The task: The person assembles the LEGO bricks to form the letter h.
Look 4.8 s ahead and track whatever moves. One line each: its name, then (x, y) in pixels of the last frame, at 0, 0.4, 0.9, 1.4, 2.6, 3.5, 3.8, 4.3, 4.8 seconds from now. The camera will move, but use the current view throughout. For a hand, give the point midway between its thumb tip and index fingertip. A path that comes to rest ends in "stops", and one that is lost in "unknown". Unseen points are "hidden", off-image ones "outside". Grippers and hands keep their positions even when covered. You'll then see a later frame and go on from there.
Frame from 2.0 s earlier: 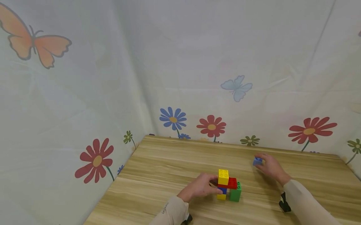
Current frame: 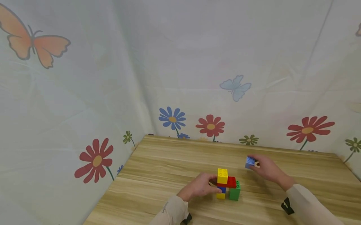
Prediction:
light blue LEGO brick: (250, 162) (244, 163) (239, 161) (235, 160) (227, 165) (224, 168) stops
right hand: (243, 160) (237, 161) (232, 160) (229, 160) (220, 163) (217, 164) stops

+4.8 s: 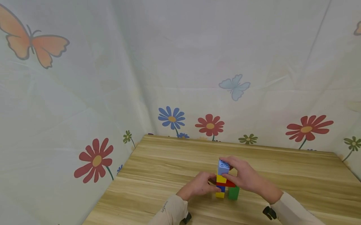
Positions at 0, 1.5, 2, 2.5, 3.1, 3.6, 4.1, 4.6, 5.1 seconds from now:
right hand: (216, 166) (216, 167) (215, 167) (215, 167) (214, 167) (215, 167) (215, 166) (220, 167) (227, 179)

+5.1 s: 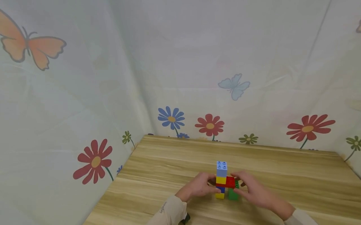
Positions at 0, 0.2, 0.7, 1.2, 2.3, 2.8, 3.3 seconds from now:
light blue LEGO brick: (222, 169) (222, 169) (222, 163) (222, 156) (220, 155) (220, 156) (221, 159)
multicolored LEGO structure: (226, 185) (225, 185) (226, 183) (225, 178) stops
left hand: (217, 185) (217, 185) (219, 182) (217, 177) stops

